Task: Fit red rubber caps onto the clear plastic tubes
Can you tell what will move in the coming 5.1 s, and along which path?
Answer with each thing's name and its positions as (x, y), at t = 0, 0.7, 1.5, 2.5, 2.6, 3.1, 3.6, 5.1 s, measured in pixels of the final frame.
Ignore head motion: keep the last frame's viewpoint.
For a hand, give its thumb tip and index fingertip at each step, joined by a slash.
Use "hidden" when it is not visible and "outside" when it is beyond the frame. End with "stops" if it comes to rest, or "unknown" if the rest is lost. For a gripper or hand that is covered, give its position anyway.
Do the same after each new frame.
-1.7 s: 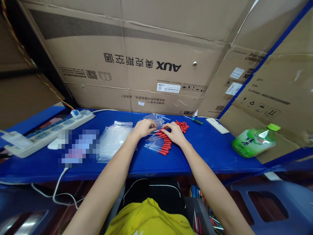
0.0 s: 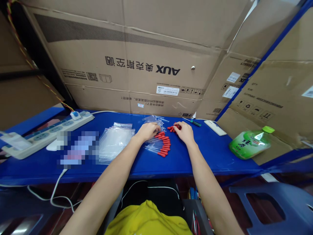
red rubber cap: hidden (176, 126) (173, 123) (173, 123) (170, 123) (168, 124) (167, 125) (166, 128)
left hand: (156, 131)/(159, 132) (157, 132)/(158, 132) (155, 130)/(158, 129) (162, 125)/(162, 127) stops
right hand: (175, 126)/(174, 126) (177, 129)/(175, 127) (173, 126)/(170, 123) (173, 127)/(170, 125) (171, 126)/(169, 123) (166, 126)/(167, 125) (166, 126)/(166, 126) (165, 128)/(165, 127)

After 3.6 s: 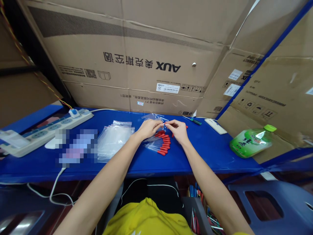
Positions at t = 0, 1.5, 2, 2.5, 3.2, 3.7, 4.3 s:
red rubber cap: (167, 123) (166, 126) (165, 125) (165, 125) (166, 125) (166, 125) (162, 131)
clear plastic tube: (160, 124) (159, 126) (159, 125) (159, 125) (159, 125) (159, 126) (154, 133)
left hand: (163, 125)/(162, 128) (162, 125)/(162, 128) (162, 124)/(162, 128) (163, 125)/(163, 129) (162, 125)/(162, 128) (162, 126)/(163, 128) (156, 128)/(157, 128)

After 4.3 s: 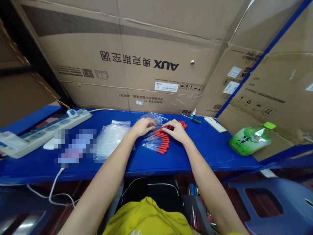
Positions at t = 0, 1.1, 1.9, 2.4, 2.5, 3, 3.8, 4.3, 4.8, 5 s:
red rubber cap: hidden hidden hidden hidden hidden (172, 118) (168, 120) (167, 121) (165, 124) (165, 125)
left hand: (155, 127)/(156, 127) (154, 130)/(154, 129) (155, 130)/(156, 130) (155, 129)/(154, 129) (155, 126)/(154, 127) (157, 122)/(160, 123) (163, 120)/(162, 125) (163, 122)/(163, 127) (162, 125)/(160, 129) (162, 126)/(160, 129)
right hand: (163, 129)/(162, 128) (169, 128)/(171, 132) (164, 131)/(161, 130) (166, 140)/(165, 138) (166, 140)/(165, 138) (171, 118)/(174, 118) (167, 121)/(169, 120) (166, 122)/(168, 122) (164, 125)/(166, 125) (163, 126)/(165, 125)

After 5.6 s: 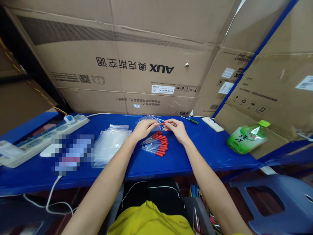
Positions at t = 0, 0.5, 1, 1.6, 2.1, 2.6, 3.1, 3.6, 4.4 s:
red rubber cap: (165, 123) (164, 124) (163, 125) (165, 126) (158, 133) hidden hidden hidden hidden
clear plastic tube: (158, 125) (158, 125) (157, 125) (157, 127) (150, 136) hidden hidden hidden hidden
red rubber cap: hidden hidden hidden hidden hidden hidden (171, 126) (174, 123) (166, 122)
left hand: (158, 124)/(159, 127) (160, 125)/(159, 129) (161, 125)/(161, 129) (159, 125)/(160, 127) (155, 130)/(155, 131) (154, 132)/(154, 131) (151, 124)/(151, 125) (156, 123)/(155, 126) (160, 123)/(160, 126)
right hand: (165, 124)/(164, 123) (164, 125)/(163, 124) (162, 126)/(161, 124) (163, 126)/(163, 124) (161, 140)/(163, 138) (169, 125)/(168, 125) (169, 129)/(171, 126) (171, 123)/(171, 124) (165, 122)/(166, 122)

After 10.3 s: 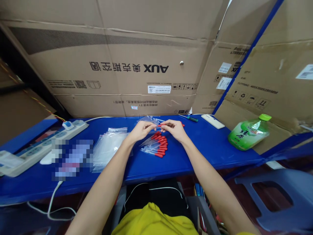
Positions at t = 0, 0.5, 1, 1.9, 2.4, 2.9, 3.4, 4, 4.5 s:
red rubber cap: (161, 126) (161, 127) (160, 126) (164, 121) (153, 126) stops
clear plastic tube: (154, 127) (153, 128) (153, 128) (151, 122) (144, 123) stops
left hand: (157, 126)/(156, 132) (156, 127)/(155, 133) (157, 126)/(155, 133) (140, 112)/(146, 116) (132, 114)/(135, 123) (132, 114)/(133, 123) stops
right hand: (161, 127)/(161, 125) (161, 128)/(161, 127) (161, 126)/(161, 125) (161, 122)/(163, 121) (153, 129)/(154, 126) (151, 131)/(153, 126) (153, 129)/(154, 128) stops

